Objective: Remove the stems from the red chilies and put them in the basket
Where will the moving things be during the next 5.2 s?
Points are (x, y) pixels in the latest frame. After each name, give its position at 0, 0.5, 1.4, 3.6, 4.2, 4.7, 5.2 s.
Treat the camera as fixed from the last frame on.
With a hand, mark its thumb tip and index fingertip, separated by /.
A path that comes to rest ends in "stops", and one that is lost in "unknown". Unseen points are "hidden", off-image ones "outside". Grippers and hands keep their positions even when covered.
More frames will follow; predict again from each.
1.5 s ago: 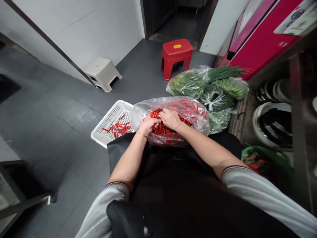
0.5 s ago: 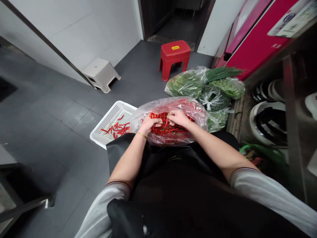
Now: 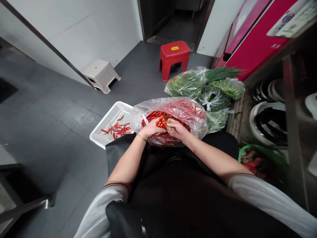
handful of red chilies: (161, 123) (155, 117) (161, 118) hidden hidden hidden hidden
left hand: (165, 132)/(163, 127) (161, 123)/(158, 119) (167, 125)/(165, 122) (113, 121)/(107, 120) (167, 156)/(167, 153) (148, 139)/(146, 140) (160, 104)/(157, 102)

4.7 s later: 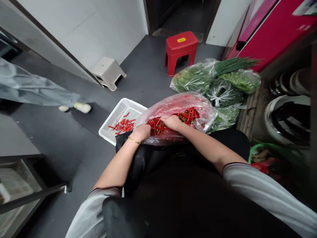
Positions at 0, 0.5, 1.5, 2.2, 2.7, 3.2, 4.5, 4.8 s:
clear plastic bag of red chilies: (176, 119) (173, 117) (174, 114) stops
handful of red chilies: hidden hidden hidden hidden hidden hidden (174, 120) (169, 125)
left hand: (151, 135)/(150, 135) (163, 99)/(161, 98) (170, 129)/(173, 131) (170, 121)/(168, 128) (178, 133)/(174, 140) (170, 120)/(170, 123) (178, 123)/(176, 123) (176, 131)/(172, 132)
right hand: (164, 121)/(161, 120) (174, 110)/(172, 112) (168, 123)/(175, 129) (181, 114)/(185, 121) (177, 130)/(182, 138) (184, 113)/(185, 113) (177, 124)/(179, 124) (174, 131)/(179, 135)

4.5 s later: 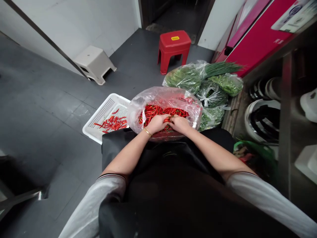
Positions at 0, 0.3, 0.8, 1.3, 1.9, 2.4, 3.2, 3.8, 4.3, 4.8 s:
handful of red chilies: (166, 120) (161, 124) (154, 118) (160, 117) (145, 115) (161, 112) (154, 111) (159, 114) (155, 111) (158, 113)
left hand: (169, 123)/(167, 122) (168, 131)/(164, 132) (158, 113)/(154, 115) (167, 120)/(162, 122) (150, 106)/(147, 113) (170, 116)/(165, 117) (163, 113)/(159, 113) (165, 119)/(162, 116) (163, 113)/(160, 111) (166, 115)/(163, 115)
right hand: (168, 123)/(170, 124) (165, 131)/(170, 135) (170, 116)/(170, 116) (167, 117)/(167, 116) (170, 116)/(167, 114) (169, 110)/(167, 113) (169, 117)/(171, 118) (166, 114)/(164, 115) (166, 110)/(165, 111) (165, 109)/(168, 112)

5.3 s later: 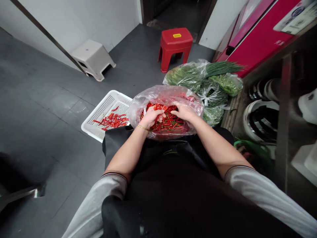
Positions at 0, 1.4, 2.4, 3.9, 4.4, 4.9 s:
handful of red chilies: (158, 108) (161, 113) (140, 102) (148, 104) stops
left hand: (166, 111)/(163, 111) (169, 119)/(166, 117) (148, 104)/(146, 101) (157, 106)/(155, 104) (158, 112)/(154, 113) (157, 111)/(153, 108)
right hand: (170, 110)/(171, 107) (167, 112)/(169, 121) (152, 104)/(150, 103) (156, 107)/(152, 106) (154, 105)/(157, 111) (158, 112)/(157, 110)

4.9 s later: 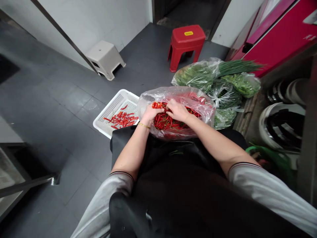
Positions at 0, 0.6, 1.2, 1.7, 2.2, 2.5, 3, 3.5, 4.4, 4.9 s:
handful of red chilies: (158, 106) (158, 105) (162, 107) (158, 107) (159, 105) (155, 106) (163, 109) (167, 107) (170, 112) (140, 112)
left hand: (165, 111)/(162, 108) (169, 106)/(167, 106) (168, 112)/(166, 110) (165, 112)/(165, 108) (165, 110)/(165, 108) (159, 104)/(159, 104) (171, 114)/(169, 111) (174, 115)/(169, 109) (178, 118)/(173, 115) (149, 121)/(146, 109)
right hand: (166, 112)/(165, 110) (166, 110)/(168, 117) (169, 135)/(172, 136) (169, 112)/(171, 114) (174, 114)/(175, 109) (160, 119)/(163, 124) (168, 112)/(165, 108) (179, 102)/(174, 114) (171, 117)/(177, 122) (173, 116)/(174, 126)

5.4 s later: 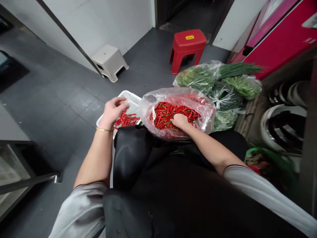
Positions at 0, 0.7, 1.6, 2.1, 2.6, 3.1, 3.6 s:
few red chilies: hidden (175, 113) (160, 110) (171, 122) (173, 117) (165, 114) hidden
left hand: (129, 106)/(126, 101) (181, 117)/(178, 114) (167, 109)/(162, 111) (175, 124)/(175, 124) (177, 121)/(175, 121) (167, 108)/(170, 112) (174, 142)/(174, 143)
right hand: (171, 120)/(175, 120) (175, 110)/(178, 118) (171, 120)/(173, 120) (207, 139)/(205, 137) (177, 114)/(178, 117) (175, 134)/(176, 129) (185, 111)/(184, 110)

